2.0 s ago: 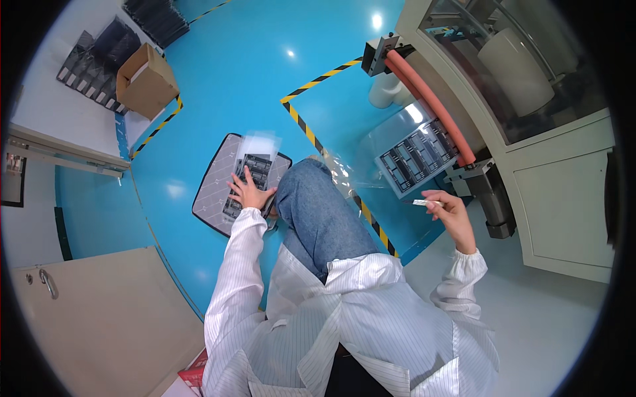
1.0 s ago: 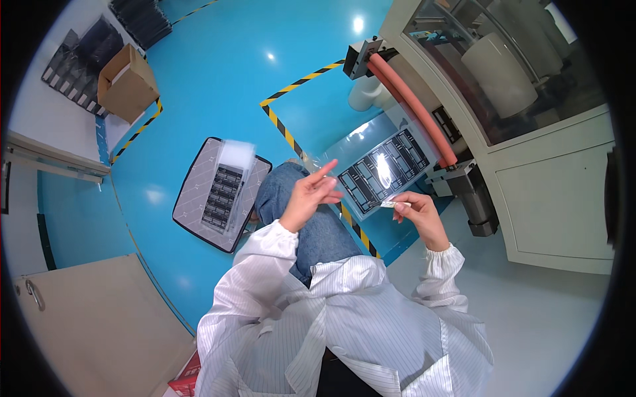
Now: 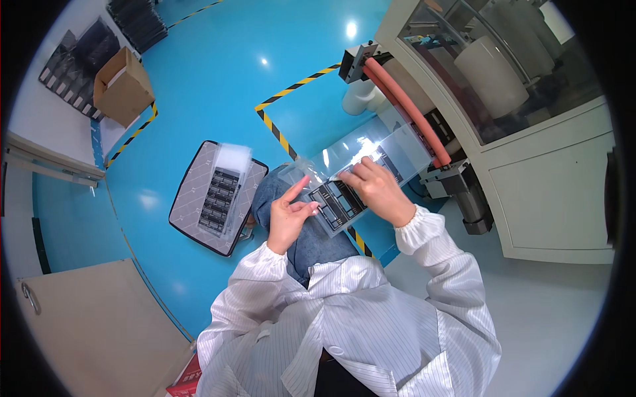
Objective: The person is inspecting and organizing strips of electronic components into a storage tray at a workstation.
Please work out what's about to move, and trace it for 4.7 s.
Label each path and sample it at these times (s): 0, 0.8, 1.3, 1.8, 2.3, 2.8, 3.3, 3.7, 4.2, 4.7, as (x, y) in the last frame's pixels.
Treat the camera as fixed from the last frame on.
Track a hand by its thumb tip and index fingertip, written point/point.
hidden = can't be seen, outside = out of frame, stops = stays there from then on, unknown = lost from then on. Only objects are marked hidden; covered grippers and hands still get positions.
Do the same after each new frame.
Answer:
white-handled craft knife: (338, 177) (408, 146) (388, 149) (384, 158) (374, 170) (386, 223) (389, 194) (384, 200) (350, 179) (323, 188)
clear film sheet with black components: (358, 189) (348, 198) (337, 206) (325, 211) (314, 219) (257, 213) (224, 194) stops
clear film sheet with black components: hidden (419, 144) (419, 144) (419, 144) (419, 144) (419, 144) (419, 144) (419, 144) (358, 185) (350, 191)
left hand: (315, 206)/(307, 178) (291, 219)/(282, 195) (278, 228)/(278, 213) (263, 236)/(263, 221) (251, 243)/(250, 229) (217, 244)/(214, 231) (204, 223)/(190, 217) (325, 180)/(323, 158) (323, 195)/(316, 166) (309, 209)/(300, 179)
right hand: (359, 184)/(346, 173) (414, 152)/(414, 146) (394, 155)/(393, 149) (393, 169)/(393, 160) (379, 176)/(379, 170) (395, 222)/(394, 223) (395, 196)/(389, 197) (394, 203)/(388, 204) (364, 180)/(361, 172) (345, 194)/(331, 184)

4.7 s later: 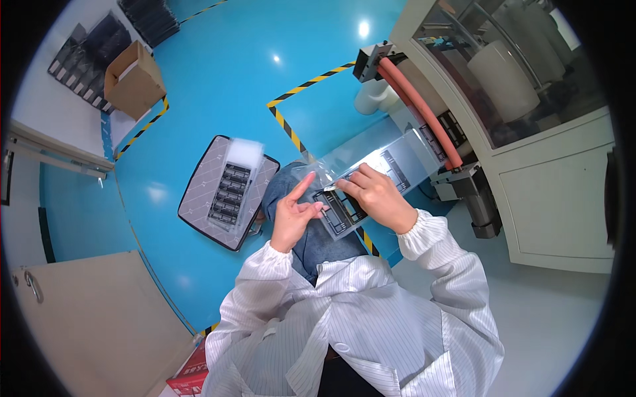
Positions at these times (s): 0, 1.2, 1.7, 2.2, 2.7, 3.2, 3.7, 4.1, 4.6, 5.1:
white-handled craft knife: (335, 186) (412, 150) (384, 158) (396, 223) (401, 198) (397, 202) (374, 175) (350, 176) (398, 148) (417, 150)
clear film sheet with black components: (364, 189) (341, 205) (330, 213) (291, 211) (235, 189) (239, 193) stops
clear film sheet with black components: hidden (408, 166) (408, 166) (408, 166) (408, 166) (408, 166) (382, 183) (370, 191) (364, 196) (358, 198)
left hand: (320, 206)/(312, 176) (283, 225)/(280, 204) (268, 232)/(270, 218) (240, 232)/(241, 219) (213, 221)/(197, 217) (340, 176)/(340, 157) (349, 187)/(343, 156) (339, 195)/(334, 162) (326, 203)/(319, 170) (310, 211)/(296, 179)
right hand: (356, 193)/(343, 182) (421, 160)/(420, 149) (390, 166)/(387, 155) (408, 223)/(403, 217) (407, 198)/(401, 197) (406, 204)/(399, 203) (390, 183)/(383, 171) (370, 180)/(358, 172) (416, 155)/(403, 144) (423, 154)/(422, 147)

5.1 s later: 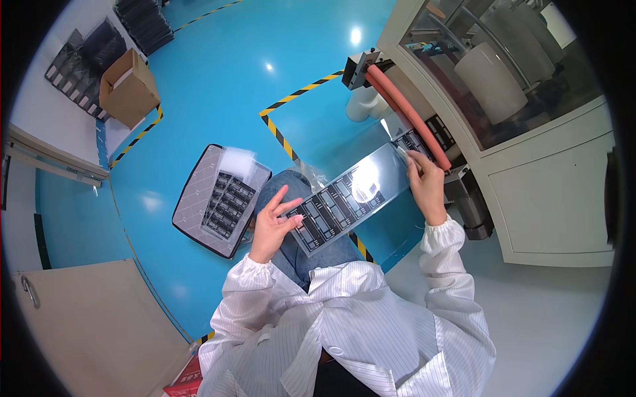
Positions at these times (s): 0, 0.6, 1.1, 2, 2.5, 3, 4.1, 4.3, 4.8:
white-handled craft knife: (404, 155) (411, 219) (405, 209) (391, 202) (385, 209) (340, 180) (412, 143) (409, 152) (394, 163)
clear film sheet with black components: (343, 202) (307, 204) (233, 190) (227, 192) (228, 199) stops
clear film sheet with black components: (411, 144) (411, 144) (411, 144) (411, 144) (373, 172) (361, 184) (348, 196) (345, 199) (335, 209)
left hand: (300, 218)/(286, 186) (267, 221)/(258, 201) (238, 216)/(214, 193) (251, 187)/(232, 162) (341, 185)/(333, 160) (330, 197)/(320, 169) (299, 214)/(286, 189) (293, 216)/(292, 200) (281, 226)/(284, 224)
right hand: (411, 159)/(410, 152) (418, 216)/(417, 216) (412, 210)/(412, 211) (398, 203)/(392, 201) (394, 207)/(388, 207) (360, 183)/(350, 175) (419, 148)/(418, 140) (414, 157)/(413, 150) (403, 172)/(401, 164)

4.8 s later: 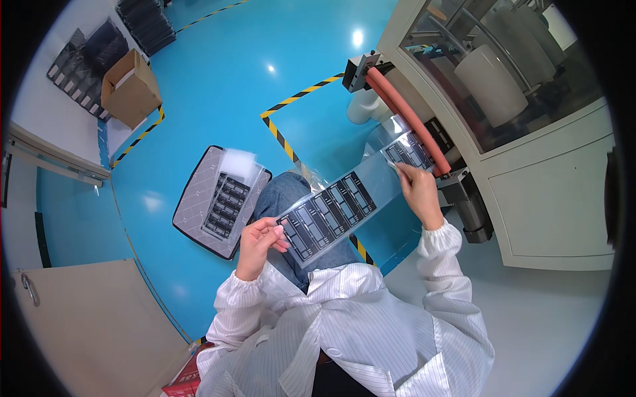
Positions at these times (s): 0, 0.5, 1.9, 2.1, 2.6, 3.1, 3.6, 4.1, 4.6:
white-handled craft knife: (394, 166) (406, 217) (388, 212) (385, 210) (333, 185) (356, 171) (417, 139) (399, 153) (407, 221)
clear film sheet with black components: (334, 211) (233, 184) (226, 196) stops
clear film sheet with black components: (408, 153) (408, 153) (408, 153) (379, 178) (362, 188) (354, 197) (351, 198) (345, 204) (310, 197)
left hand: (280, 227)/(284, 226) (207, 212)/(208, 210) (343, 184)/(341, 162) (345, 184)/(336, 158) (334, 195)/(325, 167) (322, 204)/(310, 175) (308, 211)/(289, 180) (294, 220)/(283, 191) (261, 217)/(251, 197)
right hand: (403, 174)/(401, 167) (415, 220)/(411, 219) (396, 212)/(391, 213) (393, 212)/(389, 208) (349, 188)/(343, 181) (375, 175)/(364, 167) (428, 146)/(426, 137) (404, 159)/(402, 151) (419, 221)/(415, 217)

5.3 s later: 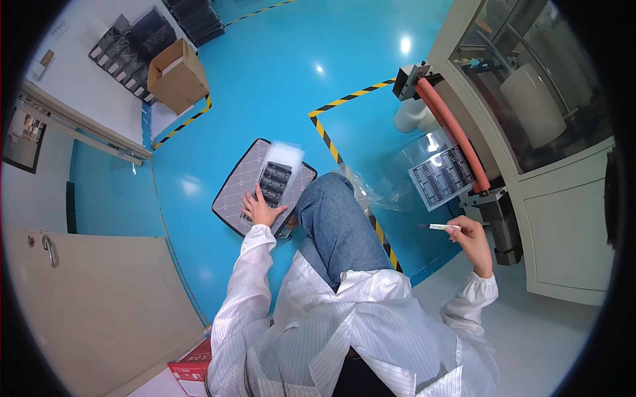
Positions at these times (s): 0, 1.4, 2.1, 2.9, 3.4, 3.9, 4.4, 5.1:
white-handled craft knife: (439, 226) (424, 208) (386, 185) (451, 158) (449, 190) (440, 230) (438, 226) (431, 213)
clear film sheet with black components: (442, 176) (418, 188) (400, 196) (392, 203) (379, 210) (304, 192) (271, 188) (268, 190)
left hand: (282, 208)/(253, 186) (384, 194)/(379, 165) (368, 206)/(362, 175) (346, 216)/(338, 186) (329, 222)/(328, 201) (266, 210)/(262, 195) (259, 216)/(239, 203) (379, 191)/(379, 173)
right hand: (447, 228)/(447, 230) (432, 212)/(427, 208) (404, 191)/(394, 182) (458, 165)/(458, 157) (455, 195)/(456, 194) (451, 236)/(452, 235) (447, 232)/(446, 229) (439, 220)/(432, 218)

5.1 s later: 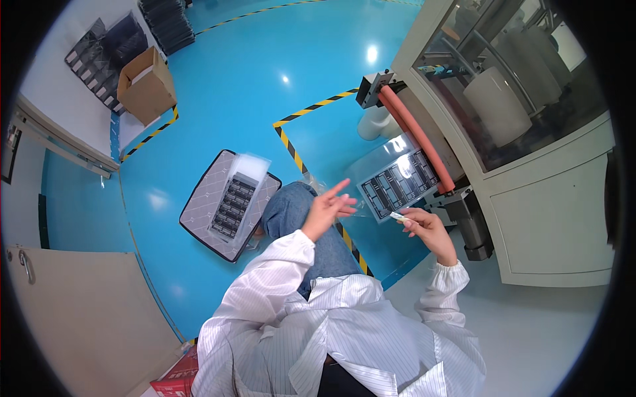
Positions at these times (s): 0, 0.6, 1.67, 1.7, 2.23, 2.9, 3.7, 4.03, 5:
white-handled craft knife: (399, 216) (368, 193) (326, 201) (328, 200) (387, 169) (396, 171) (383, 185) (374, 185) (356, 204)
clear film sheet with black components: (399, 184) (390, 190) (367, 203) (366, 203) (357, 209) (342, 218) (321, 230) (311, 234) (288, 248)
left hand: (346, 198)/(346, 181) (354, 203)/(340, 179) (328, 219)/(311, 194) (326, 220)/(309, 195) (310, 230)/(293, 204) (301, 235)/(308, 246) (275, 250)/(283, 261) (265, 252)/(272, 257) (240, 265)/(245, 258)
right hand: (407, 222)/(400, 222) (383, 197)/(376, 188) (347, 209)/(334, 199) (350, 207)/(337, 197) (405, 178)/(394, 168) (403, 178)/(402, 170) (392, 196)/(389, 188) (381, 194)/(379, 184) (366, 212)/(365, 201)

